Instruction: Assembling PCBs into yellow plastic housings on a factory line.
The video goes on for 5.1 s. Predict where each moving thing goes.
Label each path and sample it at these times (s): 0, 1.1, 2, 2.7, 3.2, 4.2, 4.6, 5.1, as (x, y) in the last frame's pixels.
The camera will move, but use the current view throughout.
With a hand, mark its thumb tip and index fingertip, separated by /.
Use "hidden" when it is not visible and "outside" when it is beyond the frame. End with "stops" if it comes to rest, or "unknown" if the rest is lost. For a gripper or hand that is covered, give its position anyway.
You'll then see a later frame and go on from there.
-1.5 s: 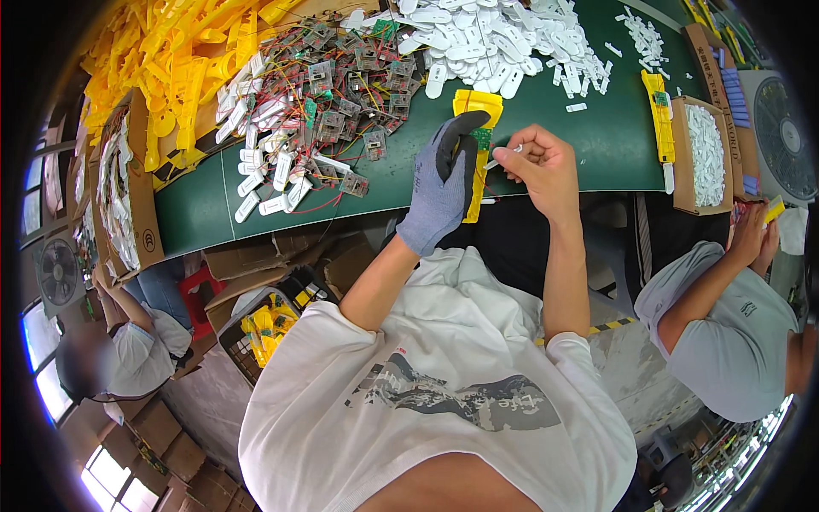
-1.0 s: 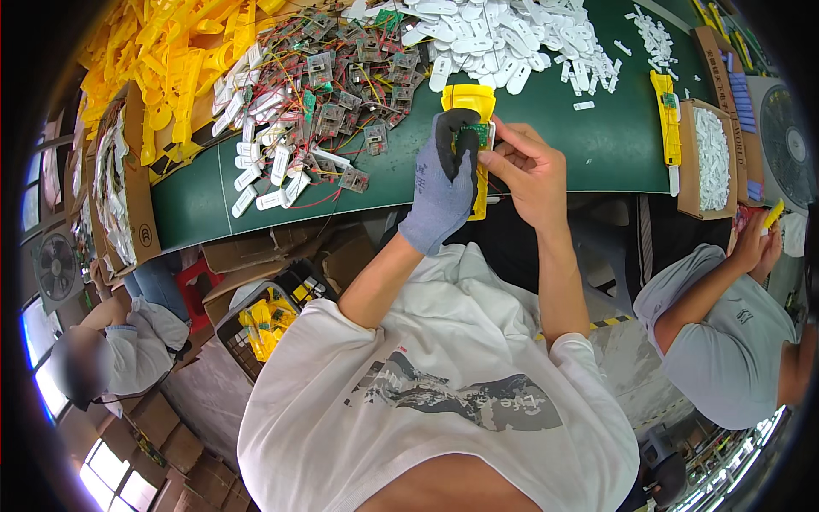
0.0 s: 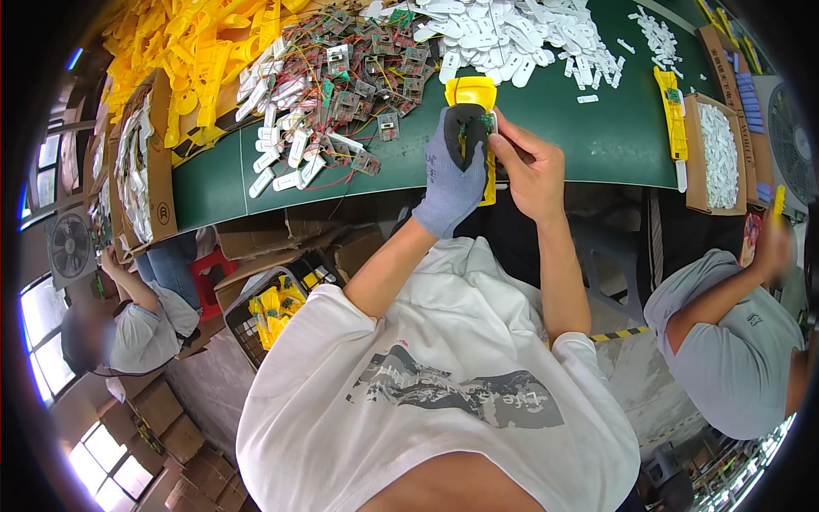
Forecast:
yellow plastic housing: (476, 138) (500, 143) (658, 112) stops
green circuit board with wires: (486, 122) (512, 140) (663, 110) (655, 95) stops
yellow plastic housing: hidden hidden hidden outside (252, 110) (388, 303) (268, 271) (280, 178)
green circuit board with wires: hidden hidden hidden hidden hidden (378, 164) (391, 140) (375, 195)
left hand: (480, 132)/(479, 117) (497, 151)/(499, 134) (507, 219)/(519, 168) outside (199, 124)/(196, 111) (406, 323)/(402, 284) (261, 275)/(254, 238) (274, 189)/(262, 169)
right hand: (492, 139)/(491, 111) (518, 156)/(520, 131) (642, 129)/(674, 113) (676, 239)/(672, 222) (678, 383)/(709, 348) (382, 175)/(380, 154) (392, 149)/(388, 126) (389, 185)/(382, 177)

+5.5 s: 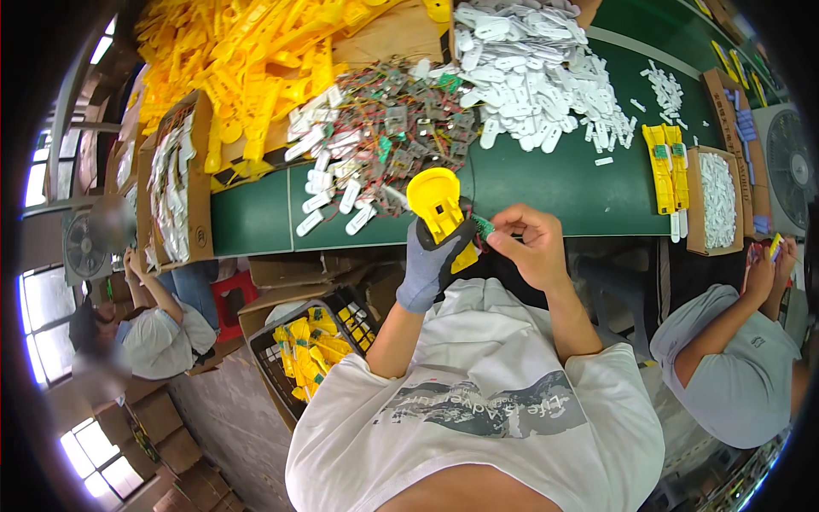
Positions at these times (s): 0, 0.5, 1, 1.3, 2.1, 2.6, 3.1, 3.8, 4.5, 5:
yellow plastic housing: (443, 220) (467, 221) (482, 238) (484, 214) (502, 210) (505, 210) (497, 215) (511, 205) stops
green circuit board with wires: (482, 227) (506, 233) (512, 235) (517, 231) (516, 196) (516, 197) (502, 198) (513, 191) stops
small white plastic piece: hidden hidden hidden hidden hidden hidden hidden (546, 187) (542, 196) (532, 215)
left hand: (473, 228)/(463, 209) (495, 236)/(485, 213) (505, 241)/(494, 226) (497, 219)/(495, 195) (487, 188)/(510, 190) (493, 192)/(513, 195) (491, 197)/(506, 199) (504, 190)/(491, 156) (506, 196)/(505, 181) (510, 195)/(509, 180)
right hand: (491, 237)/(492, 228) (516, 245)/(516, 234) (525, 238)/(522, 231) (534, 234)/(534, 226) (530, 201)/(530, 194) (531, 199)/(530, 192) (547, 155)/(554, 153) (543, 184)/(543, 165) (536, 200)/(539, 190) (526, 216)/(528, 215)

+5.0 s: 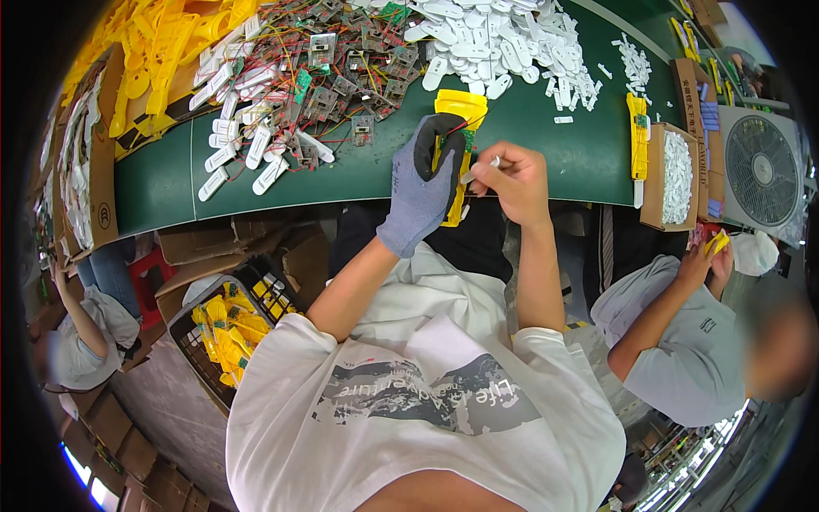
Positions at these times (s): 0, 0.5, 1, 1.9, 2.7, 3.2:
yellow plastic housing: (459, 156) (456, 155) (459, 153) (456, 153) (459, 170) (501, 161)
green circuit board with wires: (466, 140) (461, 138) (468, 138) (467, 139) (475, 154) (507, 157)
small white plastic piece: (481, 169) (489, 166) (482, 142) (479, 142) (476, 145) hidden
left hand: (456, 145)/(456, 127) (460, 141)/(457, 126) (457, 144)/(458, 128) (454, 157)/(455, 135) (454, 154)/(458, 139) (481, 170)/(484, 137)
right hand: (474, 170)/(476, 169) (483, 160)/(486, 165) (465, 160)/(480, 128) (474, 160)/(477, 137) (473, 162)/(475, 137) (477, 196)/(517, 144)

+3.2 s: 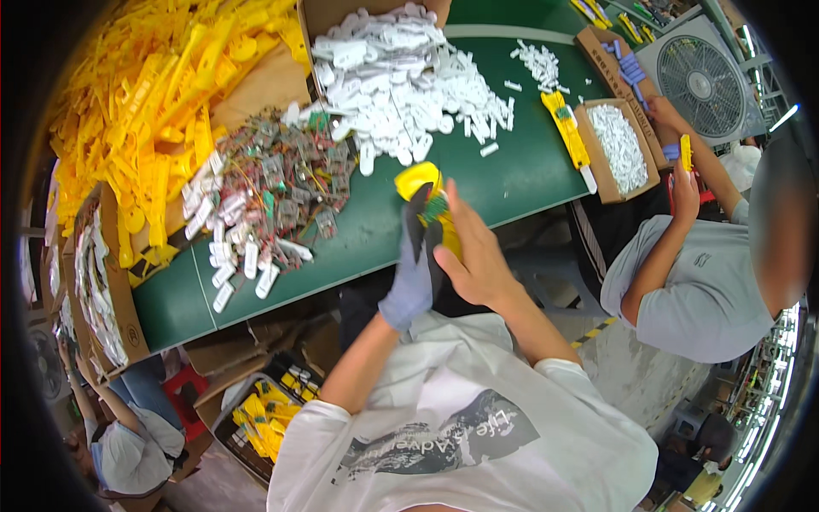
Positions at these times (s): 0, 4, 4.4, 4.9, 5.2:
yellow plastic housing: (433, 211) (556, 156) stops
green circuit board with wires: (435, 206) (553, 140) stops
green circuit board with wires: hidden (337, 161) (384, 109) (405, 207) (397, 253)
left hand: (434, 223)/(427, 194) (285, 297)/(275, 271) (319, 161)/(285, 109) (385, 223)/(378, 207) (385, 268)/(376, 256)
right hand: (435, 245)/(450, 189) (341, 179)/(335, 150) (405, 108)/(360, 85) (414, 217)/(404, 192) (414, 254)/(406, 240)

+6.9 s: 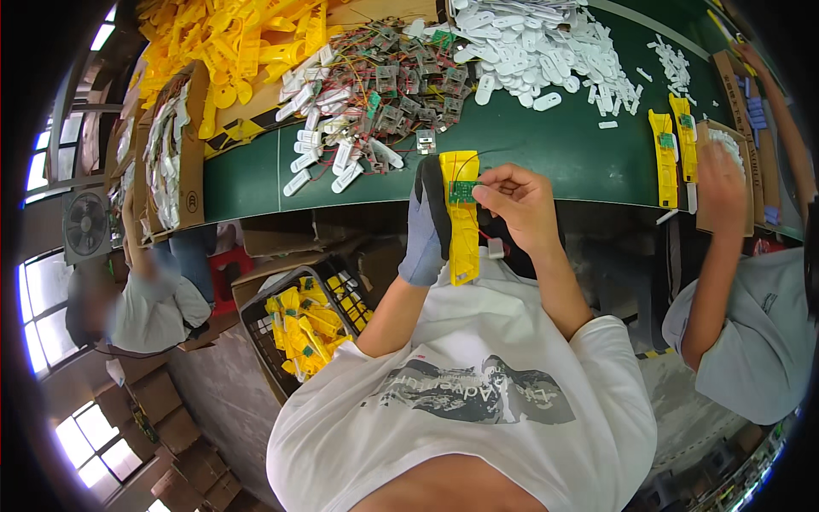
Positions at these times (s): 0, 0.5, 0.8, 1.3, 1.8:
green circuit board with wires: (463, 192) (473, 184) (487, 183) (474, 173) (477, 176)
yellow plastic housing: (462, 215) (467, 199) (475, 200) (459, 194) (466, 197)
left hand: (440, 170)/(456, 166) (448, 143)/(468, 158) (458, 173)/(467, 164) (446, 177)/(454, 160) (449, 172)/(466, 160)
right hand: (477, 194)/(478, 183) (488, 185)/(490, 179) (499, 184)/(506, 178) (485, 172)/(494, 165) (487, 177)/(492, 171)

